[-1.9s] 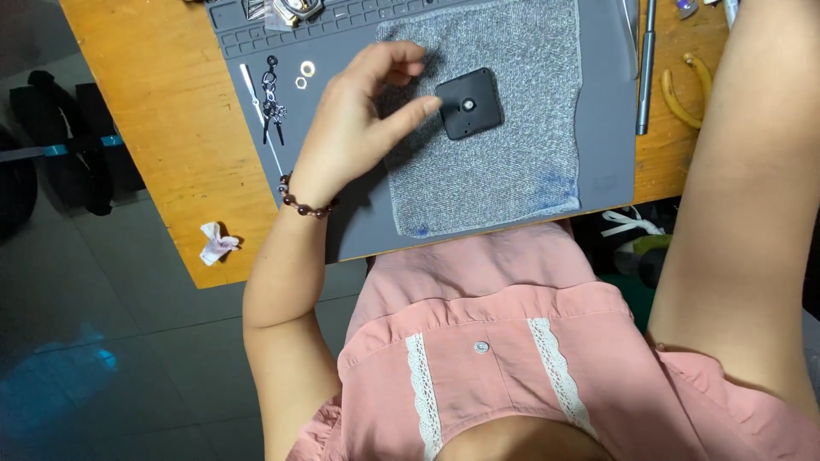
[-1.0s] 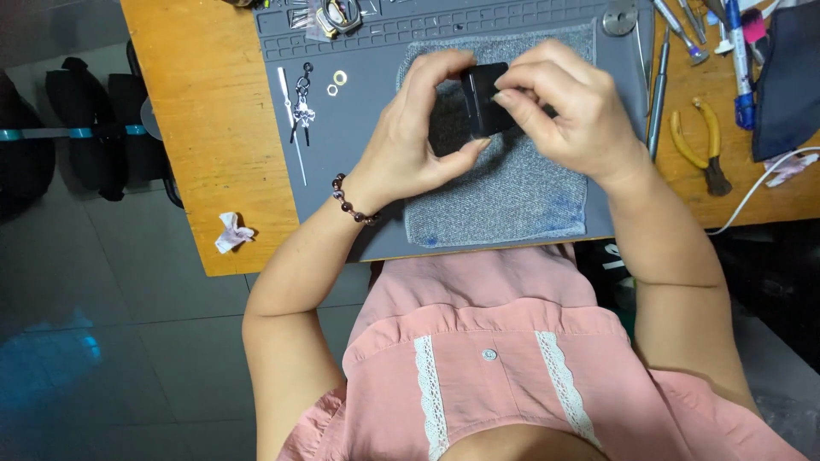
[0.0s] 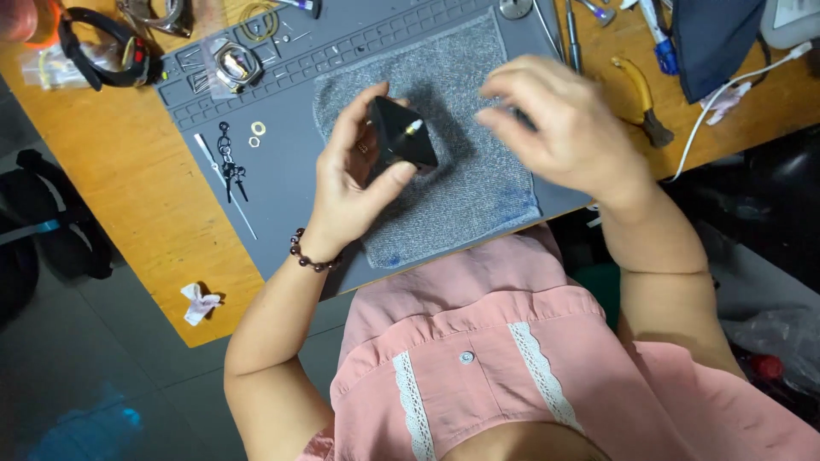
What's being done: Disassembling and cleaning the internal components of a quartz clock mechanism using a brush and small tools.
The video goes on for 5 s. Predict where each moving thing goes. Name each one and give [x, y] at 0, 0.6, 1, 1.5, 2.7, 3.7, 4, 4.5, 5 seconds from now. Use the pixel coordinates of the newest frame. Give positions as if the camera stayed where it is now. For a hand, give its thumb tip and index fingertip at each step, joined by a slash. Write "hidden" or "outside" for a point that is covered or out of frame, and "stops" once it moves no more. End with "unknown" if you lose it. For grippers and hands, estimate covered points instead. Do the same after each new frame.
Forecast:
black quartz clock mechanism: [402, 133] [370, 133] [394, 145] [336, 123] [328, 90] [361, 107] [365, 107] [367, 105] [363, 116]
yellow-handled pliers: [638, 105] [635, 87] [625, 55] [399, 77] [408, 124] [416, 147] [426, 142] stops
left hand: [408, 168]/[381, 90] [334, 119]/[409, 110] [363, 125]/[426, 125] [312, 110]/[362, 92] [332, 116]/[328, 65] [358, 124]/[366, 84] [367, 129]/[363, 79] [366, 125]/[360, 76] [379, 186]/[346, 64]
right hand: [478, 114]/[489, 93] [646, 118]/[655, 102] [671, 9]/[666, 9] [451, 94]/[449, 69] [439, 161]/[391, 101] [451, 172]/[407, 171] [449, 173]/[421, 169] [443, 168]/[416, 159] [446, 167]/[419, 161]

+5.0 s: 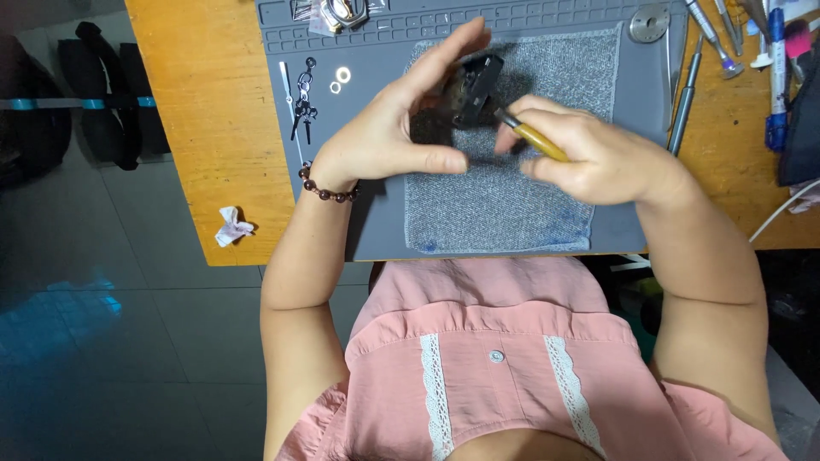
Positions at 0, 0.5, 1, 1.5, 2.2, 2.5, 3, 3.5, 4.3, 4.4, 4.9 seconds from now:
black quartz clock mechanism: [473, 90] [464, 105] [470, 96] [471, 81] [473, 87] [473, 87] [473, 87] [470, 87] [472, 88] [474, 97] [471, 91]
left hand: [464, 167]/[474, 30] [462, 155]/[481, 46] [468, 140]/[483, 30] [474, 122]/[482, 33] [461, 125]/[481, 39] [460, 124]/[484, 39] [458, 124]/[483, 42] [458, 124]/[480, 42] [460, 131]/[481, 43] [461, 141]/[486, 51] [456, 132]/[481, 47]
right hand: [526, 168]/[501, 153] [538, 177]/[504, 166] [529, 172]/[505, 164] [536, 151]/[511, 139] [539, 167]/[492, 144] [540, 169]/[490, 146] [542, 170]/[491, 145] [536, 171]/[488, 148] [525, 172]/[486, 134] [532, 174]/[492, 139] [541, 175]/[490, 151]

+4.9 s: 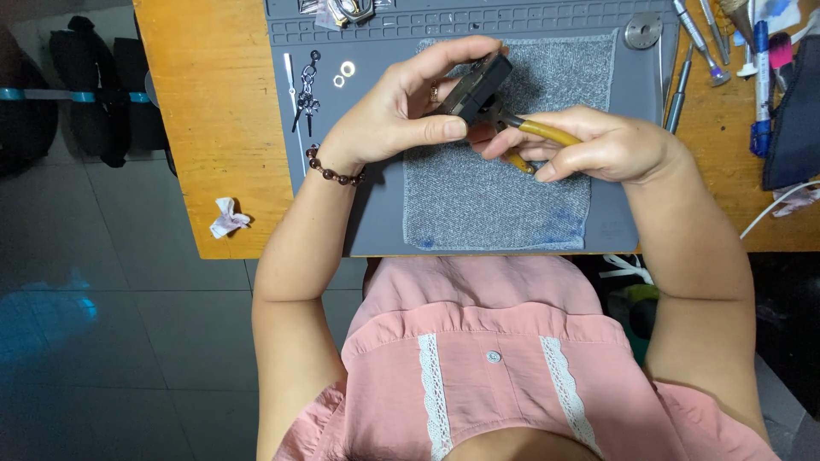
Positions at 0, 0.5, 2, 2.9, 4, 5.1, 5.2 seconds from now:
black quartz clock mechanism: [478, 88] [475, 102] [476, 91] [493, 87] [483, 73] [494, 71] [488, 69]
yellow-handled pliers: [527, 137] [522, 144] [532, 133] [540, 134] [732, 155] [725, 152] [725, 152]
left hand: [463, 127]/[489, 47] [453, 140]/[496, 64] [468, 135]/[492, 47] [460, 135]/[486, 46] [441, 58]/[508, 42] [510, 122]/[488, 23] [510, 111]/[479, 16]
right hand: [541, 175]/[492, 151] [552, 179]/[495, 168] [525, 165]/[503, 155] [565, 171]/[525, 166] [708, 162]/[725, 180] [524, 81]/[511, 72] [531, 80]/[509, 53]

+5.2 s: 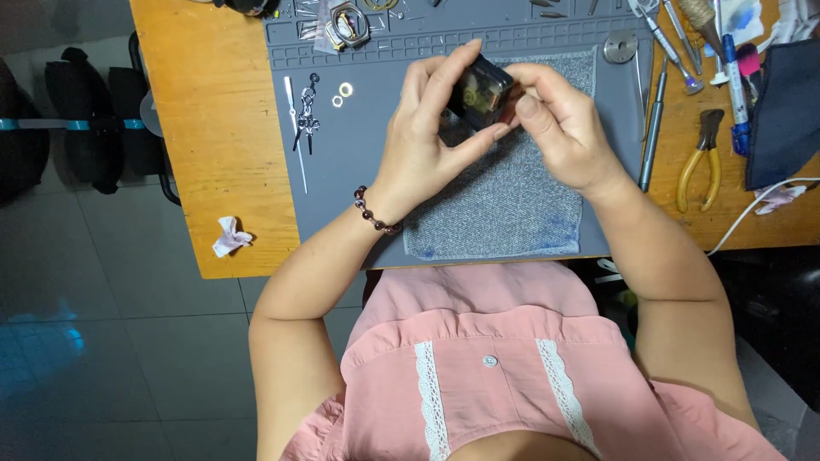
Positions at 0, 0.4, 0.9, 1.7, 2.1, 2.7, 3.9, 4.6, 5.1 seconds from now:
black quartz clock mechanism: [482, 92] [506, 90] [508, 86] [489, 123] [484, 116] [481, 117] [470, 112] [478, 119] [479, 123]
dark gray precision screwdriver: [653, 125] [653, 125] [653, 125] [653, 125] [676, 89] [633, 128] [592, 85] [543, 90] [532, 95]
left hand: [503, 129]/[472, 46] [489, 120]/[483, 48] [482, 121]/[479, 58] [498, 144]/[493, 112] [494, 134]/[495, 103] [492, 133]/[494, 112] [487, 117]/[487, 79] [486, 125]/[495, 87] [490, 132]/[498, 95]
right hand: [522, 102]/[500, 78] [535, 80]/[523, 66] [547, 71]/[544, 42] [710, 23]/[710, 20] [673, 118]/[694, 97] [642, 100]/[634, 80] [539, 90]/[541, 74] [511, 104]/[506, 115] [507, 108]/[506, 120]

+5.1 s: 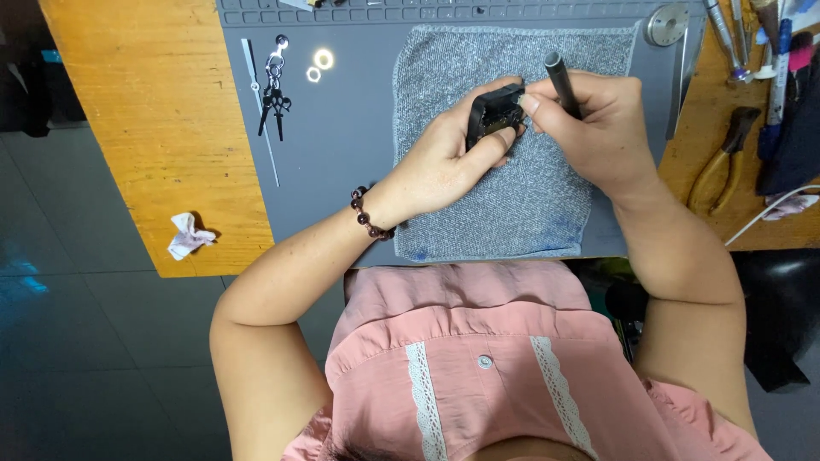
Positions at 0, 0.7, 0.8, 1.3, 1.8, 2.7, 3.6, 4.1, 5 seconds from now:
black quartz clock mechanism: [495, 118] [496, 125] [494, 127] [515, 121] [514, 119] [514, 117] [526, 111] [528, 108] [524, 122]
dark gray precision screwdriver: [564, 88] [553, 83] [547, 85] [572, 64] [571, 64] [568, 65] [598, 58] [620, 78] [586, 90]
left hand: [509, 133]/[521, 82] [512, 146]/[508, 65] [515, 150]/[504, 73] [531, 168]/[535, 64] [526, 165]/[526, 64] [523, 164]/[529, 72] [517, 152]/[541, 90] [511, 133]/[534, 85] [537, 168]/[540, 70]
right hand: [528, 97]/[525, 112] [526, 99]/[517, 102] [521, 100]/[515, 100] [546, 89]/[539, 117] [539, 88]/[536, 115] [541, 87]/[526, 88] [563, 79]/[549, 85] [579, 94]/[572, 86] [559, 87]/[562, 122]

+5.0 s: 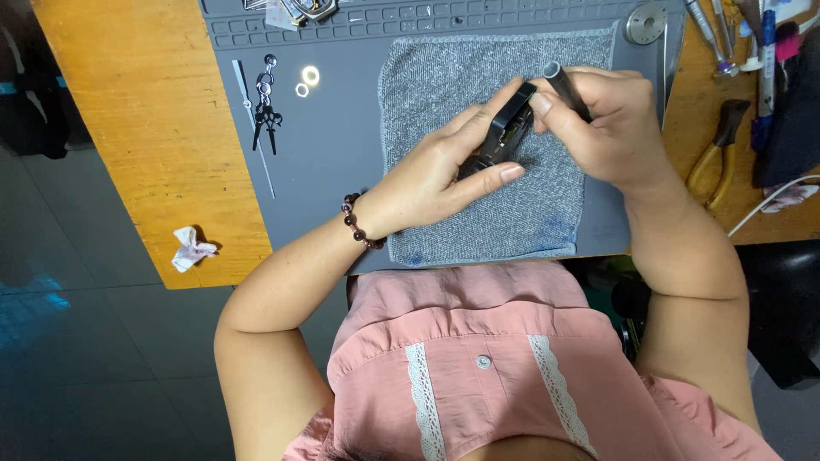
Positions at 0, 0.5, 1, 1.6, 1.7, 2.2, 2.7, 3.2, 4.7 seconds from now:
black quartz clock mechanism: [502, 128] [493, 127] [490, 145] [478, 113] [482, 113] [483, 110] [485, 109] [503, 124] [491, 82]
dark gray precision screwdriver: [566, 93] [618, 50] [583, 90] [603, 99] [627, 111] [640, 126] [639, 150] [639, 150] hidden
pink-bristled brush: [787, 49] [787, 49] [787, 49] [787, 49] [787, 49] [799, 62] [814, 77] hidden [538, 117]
left hand: [516, 172]/[515, 78] [493, 138]/[490, 105] [483, 141]/[505, 121] [481, 120]/[484, 85] [484, 122]/[486, 82] [486, 106]/[491, 103] [491, 106]/[497, 98] [498, 129]/[498, 67] [469, 97]/[464, 37]
right hand: [535, 93]/[541, 126] [570, 71]/[554, 65] [544, 107]/[534, 110] [616, 117]/[625, 94] [642, 127]/[652, 107] [660, 140]/[674, 126] outside outside [531, 119]/[537, 114]

